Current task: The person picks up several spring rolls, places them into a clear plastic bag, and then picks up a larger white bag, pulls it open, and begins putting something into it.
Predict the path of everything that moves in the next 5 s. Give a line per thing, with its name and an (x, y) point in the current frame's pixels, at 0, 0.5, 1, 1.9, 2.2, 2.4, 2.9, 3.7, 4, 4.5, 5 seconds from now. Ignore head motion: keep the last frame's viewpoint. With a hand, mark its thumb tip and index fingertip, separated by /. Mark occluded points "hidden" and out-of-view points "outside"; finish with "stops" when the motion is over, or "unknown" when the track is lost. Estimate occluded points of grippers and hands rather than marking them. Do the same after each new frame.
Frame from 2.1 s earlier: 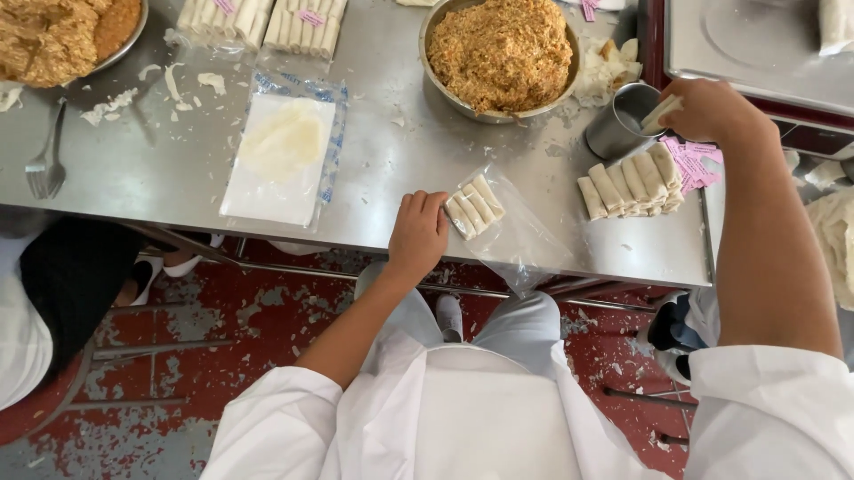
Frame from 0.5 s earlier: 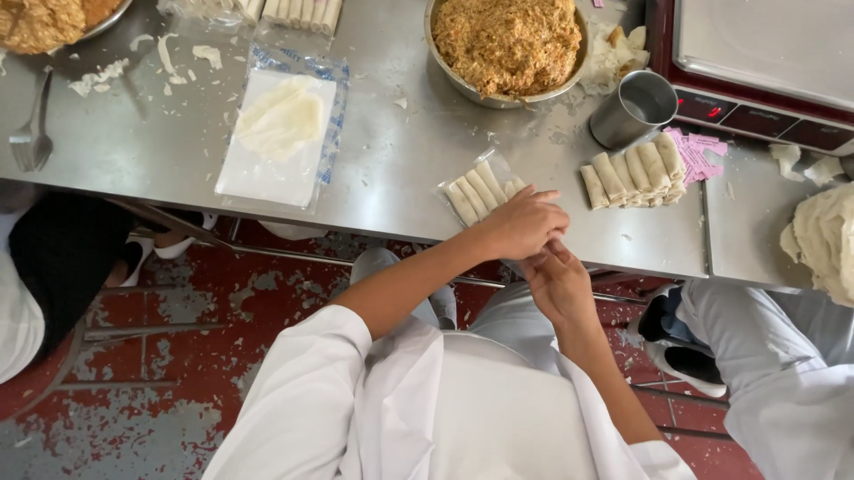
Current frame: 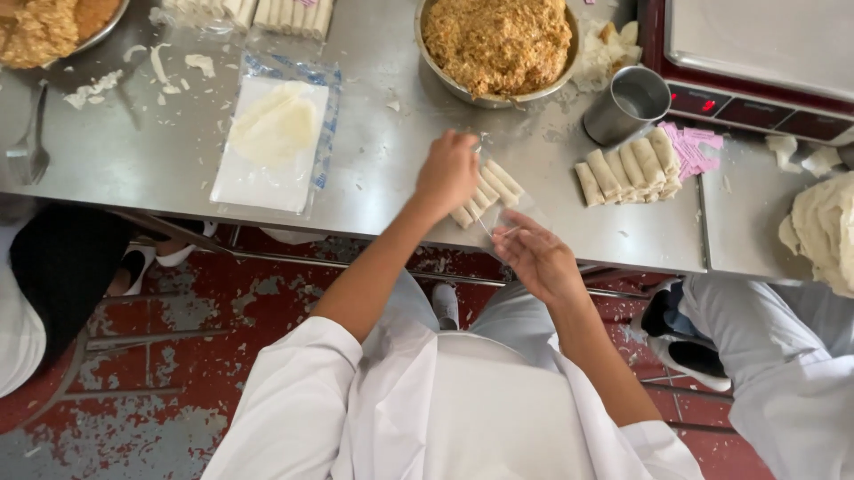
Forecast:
clear plastic bag of spring rolls: (488, 200) (480, 216) (467, 212) (473, 219) (464, 207) (466, 215) (466, 209) (466, 202) (466, 186) stops
pair of spring rolls: (502, 184) (491, 201) (478, 190) hidden hidden hidden hidden hidden hidden hidden hidden
spring roll: hidden hidden hidden hidden hidden hidden hidden hidden hidden (665, 153) (507, 189)
left hand: (481, 163)/(484, 153) (478, 177)/(468, 167) (541, 253)/(534, 254) (460, 186)/(459, 178) (506, 219)/(501, 208) (534, 279)/(519, 226) (527, 257)/(526, 240) (527, 253)/(528, 249) (500, 237)/(519, 209) (510, 256)/(518, 216) (515, 181)/(529, 177)
right hand: (521, 235)/(509, 213) (504, 243)/(493, 226) (502, 259)/(491, 236) (481, 259)/(489, 222) (503, 241)/(498, 210) (530, 254)/(509, 223) (511, 229)/(481, 216) (514, 218)/(481, 203) (506, 229)/(485, 233) (637, 178)/(658, 175) (525, 209)/(535, 198)

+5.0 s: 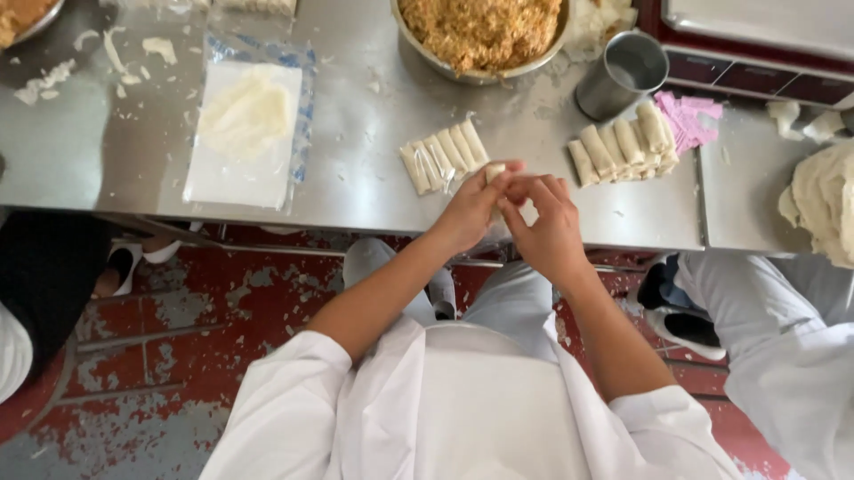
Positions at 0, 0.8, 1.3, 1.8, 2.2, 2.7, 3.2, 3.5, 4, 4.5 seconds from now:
spring roll: (496, 175) (491, 199) (499, 207) (476, 194) (492, 188) (489, 198) (476, 190) (499, 179) (505, 198) (522, 224)
spring roll: hidden (571, 151) (523, 202) (492, 199) (510, 189) (502, 196) (492, 191) (514, 181) (520, 195) (535, 216)
spring roll: hidden hidden (585, 174) (582, 163) (534, 185) (516, 194) (509, 196) (532, 185) (534, 192) (548, 210)
spring roll: hidden hidden hidden hidden hidden (666, 140) (641, 128) (558, 184) (551, 191) (562, 206)
left hand: (505, 167)/(520, 161) (501, 181)/(521, 166) (513, 185)/(536, 169) (503, 192)/(502, 189) (522, 191)/(515, 178) (538, 210)/(533, 196) (524, 198)/(521, 188) (540, 194)/(530, 186) (550, 202)/(544, 174) (549, 194)/(551, 170)
right hand: (517, 196)/(526, 183) (574, 162)/(575, 164) (538, 209)/(539, 183) (573, 177)/(600, 170) (532, 201)/(534, 201) (523, 219)/(537, 189) (641, 135)/(642, 143) (564, 187)/(558, 178) (519, 226)/(574, 171) (531, 231)/(564, 183)

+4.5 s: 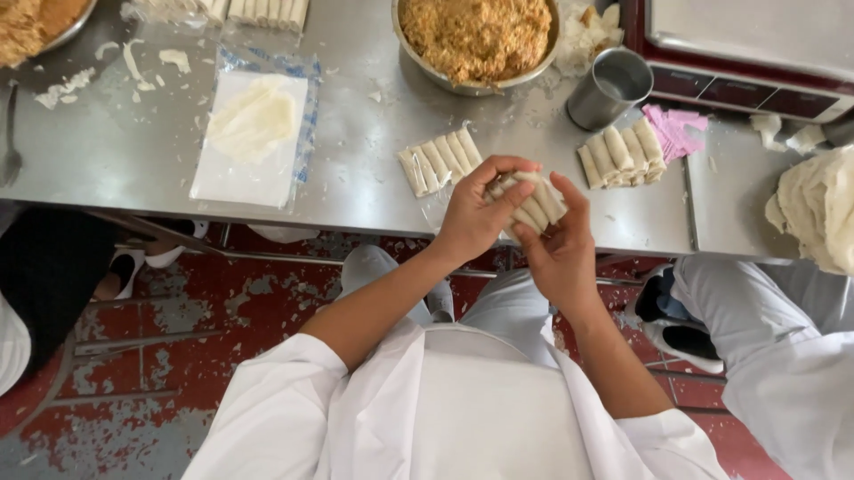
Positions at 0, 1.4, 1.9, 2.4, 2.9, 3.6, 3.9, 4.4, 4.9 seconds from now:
spring roll: (511, 217) (476, 233) (428, 203) (428, 203) hidden hidden hidden hidden hidden
spring roll: (524, 211) (487, 226) (442, 199) (442, 199) hidden hidden hidden hidden hidden
spring roll: (536, 204) (498, 221) (455, 198) (455, 198) hidden hidden hidden hidden hidden
spring roll: (548, 199) (509, 218) (467, 196) (467, 196) hidden hidden hidden hidden hidden
spring roll: hidden hidden hidden hidden (637, 139) (649, 133) (651, 137) (527, 174) (505, 212)
spring roll: hidden hidden hidden hidden hidden hidden hidden (654, 150) (628, 143)
left hand: (537, 188)/(538, 165) (463, 235)/(464, 230) (466, 230)/(462, 231) (460, 234)/(459, 236) (436, 208)/(458, 193) (446, 227)/(469, 199) (446, 228)/(470, 199) (503, 202)/(504, 184) (507, 216)/(503, 184)
right hand: (521, 227)/(552, 180) (497, 246)/(517, 221) (464, 229)/(478, 200) (465, 245)/(482, 211) (483, 247)/(498, 212) (623, 155)/(635, 157) (642, 147)/(659, 152) (535, 195)/(551, 187) (613, 162)/(635, 168)

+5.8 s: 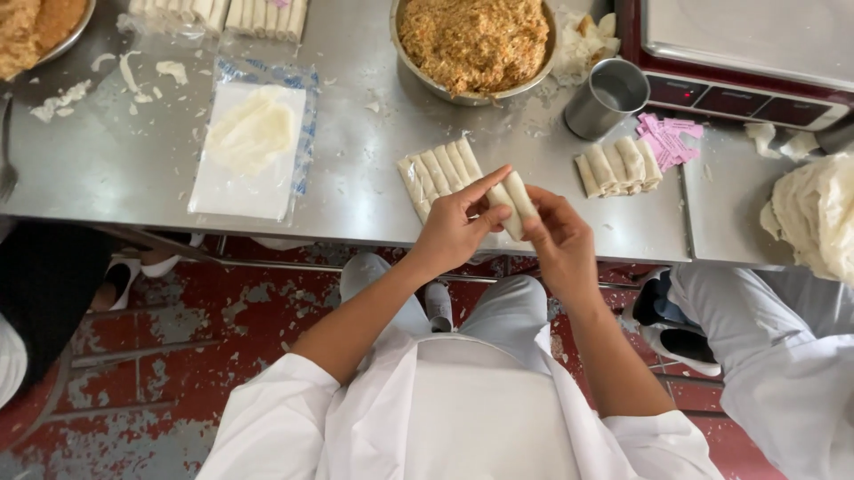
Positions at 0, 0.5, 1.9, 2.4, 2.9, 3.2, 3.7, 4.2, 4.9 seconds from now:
clear plastic bag of spring rolls: (444, 184) (444, 184) (444, 184) (444, 186) (447, 192) (450, 191) (451, 191) (528, 229) (717, 11)
spring roll: (504, 212) (513, 232) (642, 139) (498, 263) (481, 223) (472, 200) (472, 200) hidden hidden
spring roll: (522, 201) (515, 217) (659, 136) (505, 259) (492, 220) (485, 198) (485, 198) hidden hidden
left hand: (504, 211)/(503, 164) (504, 244)/(507, 196) (471, 252)/(472, 214) (501, 226)/(498, 229) (511, 232)/(506, 240) (482, 235)/(490, 222) (458, 245)/(465, 226) (430, 240)/(446, 217) (389, 202)/(401, 194)
right hand: (520, 222)/(527, 190) (506, 248)/(521, 204) (640, 148)/(667, 148) (487, 261)/(506, 255) (504, 260)/(522, 238) (500, 234)/(510, 212) (491, 229)/(508, 215) (577, 204)/(571, 193) (751, 73)/(773, 45)

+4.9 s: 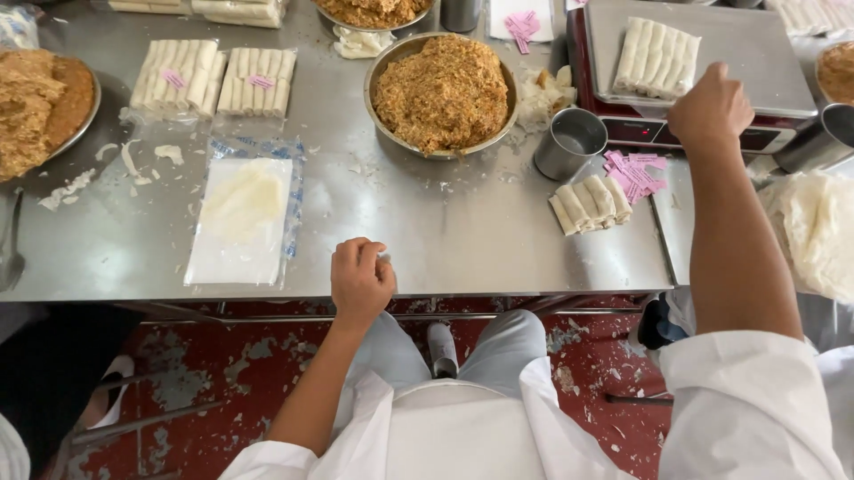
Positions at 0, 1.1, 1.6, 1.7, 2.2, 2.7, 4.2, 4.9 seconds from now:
clear plastic bag of spring rolls: (657, 60) hidden (429, 257) stops
pink paper label: hidden hidden hidden hidden hidden hidden (503, 309) (478, 285)
left hand: (372, 259)/(382, 251) (373, 258)/(381, 253) (357, 233)/(360, 218) (375, 228)/(379, 212) (456, 263)/(443, 227) (487, 300)/(476, 245) (468, 298)/(466, 307) (465, 302)/(462, 310)

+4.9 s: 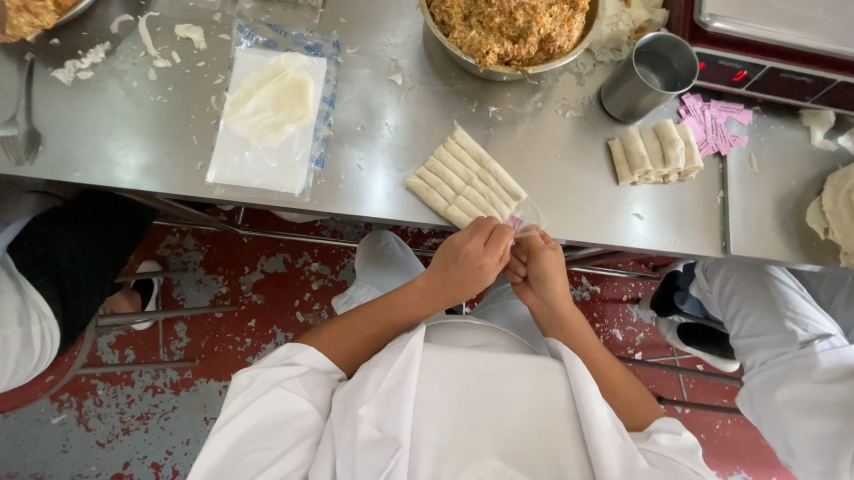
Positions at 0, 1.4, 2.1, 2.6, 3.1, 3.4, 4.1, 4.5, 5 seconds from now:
clear plastic bag of spring rolls: (468, 184) (471, 186) (471, 190) (464, 184) outside outside stops
pink paper label: (516, 223) (500, 205) (496, 185) (392, 59) outside outside stops
empty clear plastic bag: (268, 120) (268, 120) (268, 120) (268, 120) (268, 120) (268, 120) (265, 118) (248, 122) (265, 126)
left hand: (505, 237)/(500, 245) (487, 208)/(493, 201) (487, 241)/(521, 200) (450, 141)/(456, 149) outside outside (299, 130)/(286, 113) (192, 43)/(208, 52) (229, 86)/(246, 92)
right hand: (514, 236)/(527, 250) (508, 213)/(508, 222) (516, 288)/(501, 269) (573, 203)/(558, 198) (559, 197)/(549, 192) (559, 194)/(549, 192) (551, 199)/(543, 197) stops

